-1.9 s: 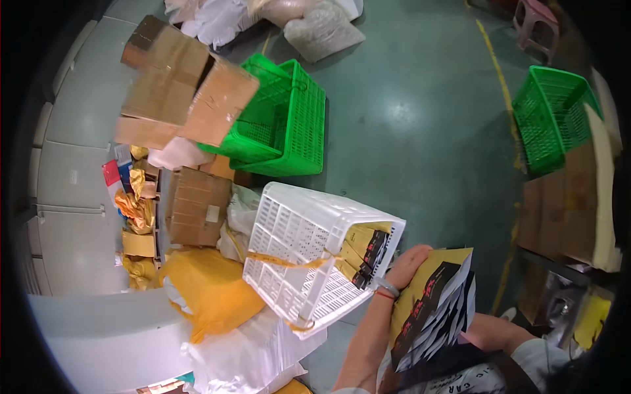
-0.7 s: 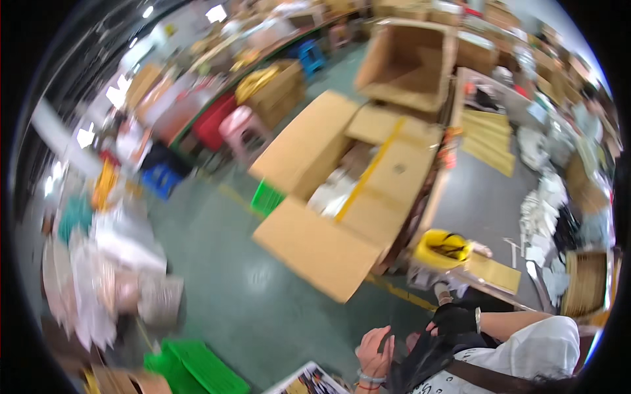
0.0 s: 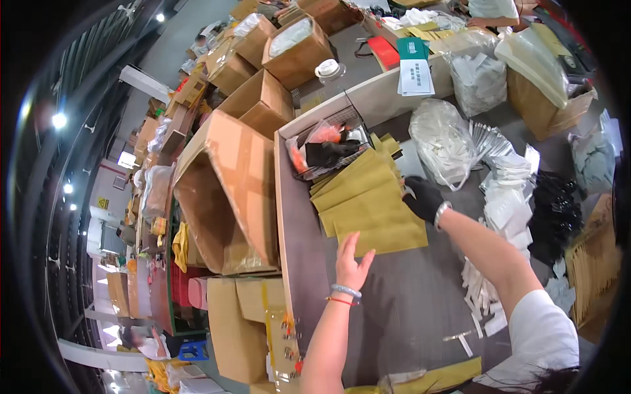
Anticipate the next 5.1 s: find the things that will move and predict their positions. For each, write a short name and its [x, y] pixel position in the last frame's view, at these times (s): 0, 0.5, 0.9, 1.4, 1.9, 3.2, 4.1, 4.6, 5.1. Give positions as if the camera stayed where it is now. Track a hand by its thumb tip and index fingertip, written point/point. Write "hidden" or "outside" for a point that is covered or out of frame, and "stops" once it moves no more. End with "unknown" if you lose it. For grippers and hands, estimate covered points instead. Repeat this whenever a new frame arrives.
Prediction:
pile of yellow paper sleeves: [370, 202] [373, 213] [383, 244] [398, 278] stops
yellow paper sleeve: [386, 239] [386, 239] [393, 299] [409, 335] [409, 335] [401, 332] [418, 333] [434, 337] [439, 343]
small white sachet: hidden hidden hidden hidden hidden [543, 301] [478, 329] [479, 336] [479, 337]
left hand: [370, 252]/[357, 235] [353, 195]/[335, 180] [381, 240]/[361, 224] outside/[441, 384] [445, 385]/[444, 385] [416, 337]/[415, 315] [432, 338]/[430, 320] [447, 346]/[445, 326] [451, 350]/[455, 327]
right hand: [402, 198]/[403, 185] [377, 153]/[371, 145] [400, 190]/[395, 182] [435, 241]/[429, 219] [502, 263]/[499, 258] [542, 310]/[549, 299] [486, 331]/[487, 329] [486, 339]/[489, 334] [484, 340]/[486, 335]

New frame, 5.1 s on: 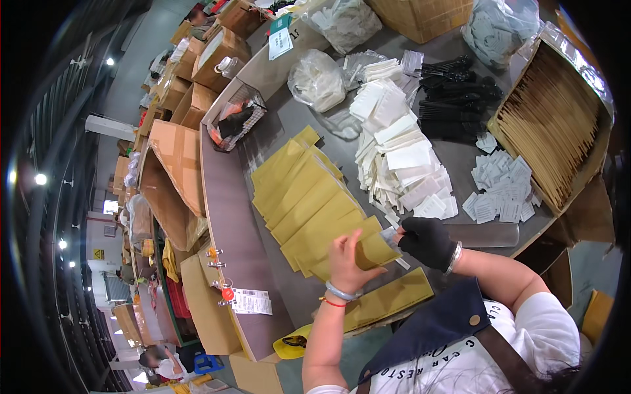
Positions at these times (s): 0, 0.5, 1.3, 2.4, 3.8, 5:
pile of yellow paper sleeves: [305, 200] [305, 200] [305, 200] [318, 220] [328, 256] [361, 230]
yellow paper sleeve: [355, 256] [356, 261] [355, 264] [309, 139] [302, 176] [302, 176]
yellow paper sleeve: hidden hidden hidden hidden [322, 214] [355, 206]
left hand: [377, 266]/[358, 231] [375, 264]/[361, 229] [380, 269]/[379, 230] [318, 187]/[312, 179] [322, 236]/[314, 223] [378, 264]/[366, 226]
right hand: [398, 239]/[402, 235] [394, 246]/[398, 238] [395, 244]/[389, 239] [349, 135]/[345, 130] [490, 214]/[490, 196] [503, 191]/[505, 190]

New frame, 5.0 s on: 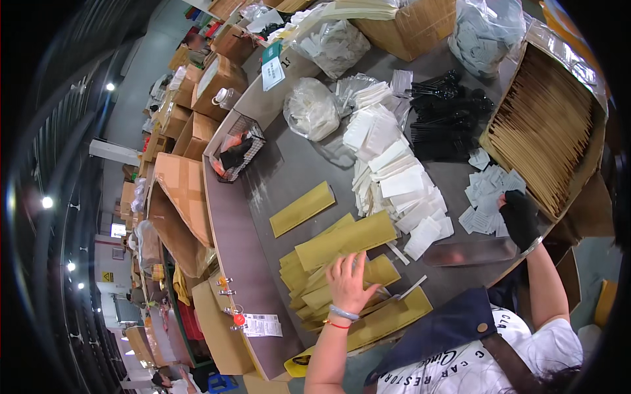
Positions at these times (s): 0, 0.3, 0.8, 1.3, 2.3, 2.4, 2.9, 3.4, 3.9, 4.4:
yellow paper sleeve: [353, 282] [350, 282] [351, 283] [353, 281] [302, 233] [286, 228] stops
yellow paper sleeve: [345, 239] [345, 239] [345, 239] [345, 239] [345, 239] [345, 239] [360, 234] [366, 237] [372, 230] [372, 234]
small white sachet: [496, 202] [419, 250] [384, 261] [388, 260] hidden hidden hidden hidden hidden hidden
small white sachet: hidden hidden hidden hidden hidden [480, 218] [458, 218] [394, 224] [396, 221] [399, 219]
left hand: [379, 286]/[364, 252] [382, 284]/[370, 250] [383, 282]/[353, 246] [382, 281]/[355, 243] [339, 240]/[319, 205] [341, 236]/[320, 204] [364, 253]/[355, 211] [369, 254]/[351, 208] [376, 250]/[357, 202] [378, 250]/[364, 203]
right hand: [496, 206]/[499, 204] [430, 244]/[431, 245] [402, 259]/[405, 256] [406, 259]/[409, 257] [455, 226]/[458, 217] [478, 226]/[483, 209] [469, 222]/[473, 219] [410, 227]/[420, 230] [407, 230]/[418, 232] [410, 225]/[414, 226]

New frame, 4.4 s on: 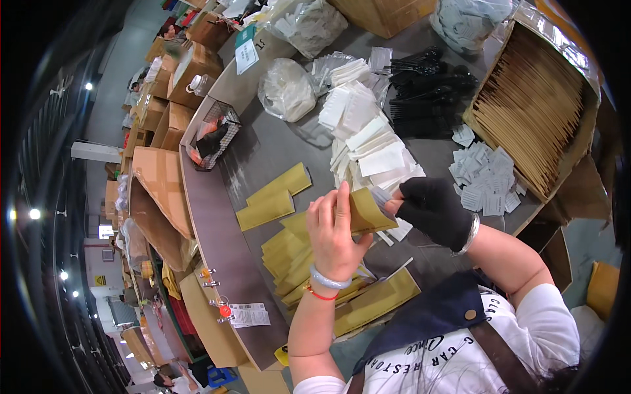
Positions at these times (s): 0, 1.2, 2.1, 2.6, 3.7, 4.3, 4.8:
yellow paper sleeve: [353, 216] [364, 217] [272, 202] stops
yellow paper sleeve: hidden hidden hidden [305, 247] [306, 238] [331, 255] [329, 257]
small white sachet: hidden hidden hidden hidden [473, 196] [406, 224] [358, 239]
left hand: [361, 232]/[344, 183] [374, 233]/[363, 187] [330, 255]/[319, 237] [322, 264]/[312, 254] [328, 249]/[293, 221] [351, 265]/[314, 226] [356, 262]/[318, 227]
right hand: [394, 206]/[398, 207] [398, 204]/[397, 192] [418, 260]/[415, 255] [450, 195]/[452, 185] [480, 205]/[477, 187] [421, 225]/[429, 221] [373, 242]/[384, 236]

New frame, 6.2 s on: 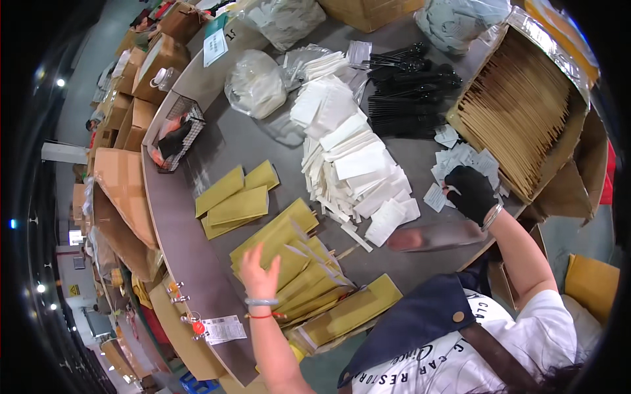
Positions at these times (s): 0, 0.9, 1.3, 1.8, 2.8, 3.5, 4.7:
yellow paper sleeve: hidden [303, 253] [296, 264] [337, 270] [354, 267] [347, 243] [227, 221]
small white sachet: hidden hidden [437, 198] [373, 239] hidden hidden hidden
left hand: [273, 256]/[258, 241] [325, 255]/[292, 224] [313, 259]/[270, 226] [336, 269]/[303, 226] [348, 265]/[332, 220] [338, 256]/[334, 211] [303, 251]/[282, 228]
right hand: [446, 193]/[446, 182] [439, 210]/[440, 185] [440, 211]/[440, 188] [388, 237]/[391, 227] [369, 244]/[377, 232] [408, 222]/[409, 214] [443, 151]/[446, 139]

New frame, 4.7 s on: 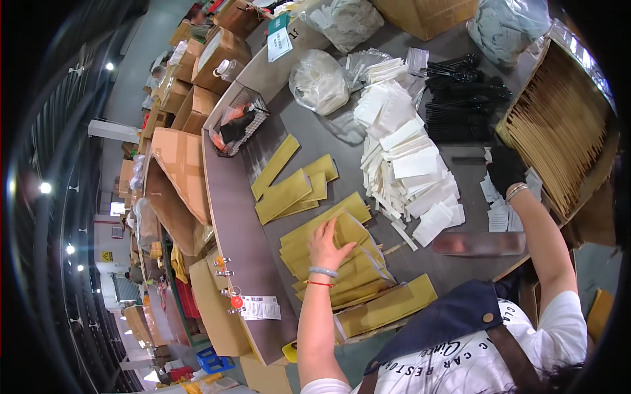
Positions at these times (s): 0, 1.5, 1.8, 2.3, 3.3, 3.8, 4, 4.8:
yellow paper sleeve: [337, 236] [391, 241] [394, 242] [399, 242] [286, 193] [276, 186] stops
yellow paper sleeve: hidden hidden hidden hidden hidden [344, 254] [353, 248] [361, 246]
small white sachet: hidden [498, 196] [457, 217] [428, 222] hidden hidden hidden hidden
small white sachet: hidden hidden hidden hidden [488, 203] [479, 204] [402, 222] [377, 234]
left hand: [350, 244]/[333, 219] [400, 253]/[390, 212] [401, 255]/[388, 214] [403, 257]/[387, 214] [309, 226]/[293, 203] [344, 254]/[344, 252] [342, 233]/[342, 232] [355, 233]/[354, 231]
right hand: [489, 162]/[492, 150] [504, 196]/[506, 188] [472, 215]/[471, 200] [446, 226]/[446, 212] [486, 208]/[493, 194] [486, 211]/[492, 208] [418, 226]/[423, 223] [386, 239]/[390, 235]

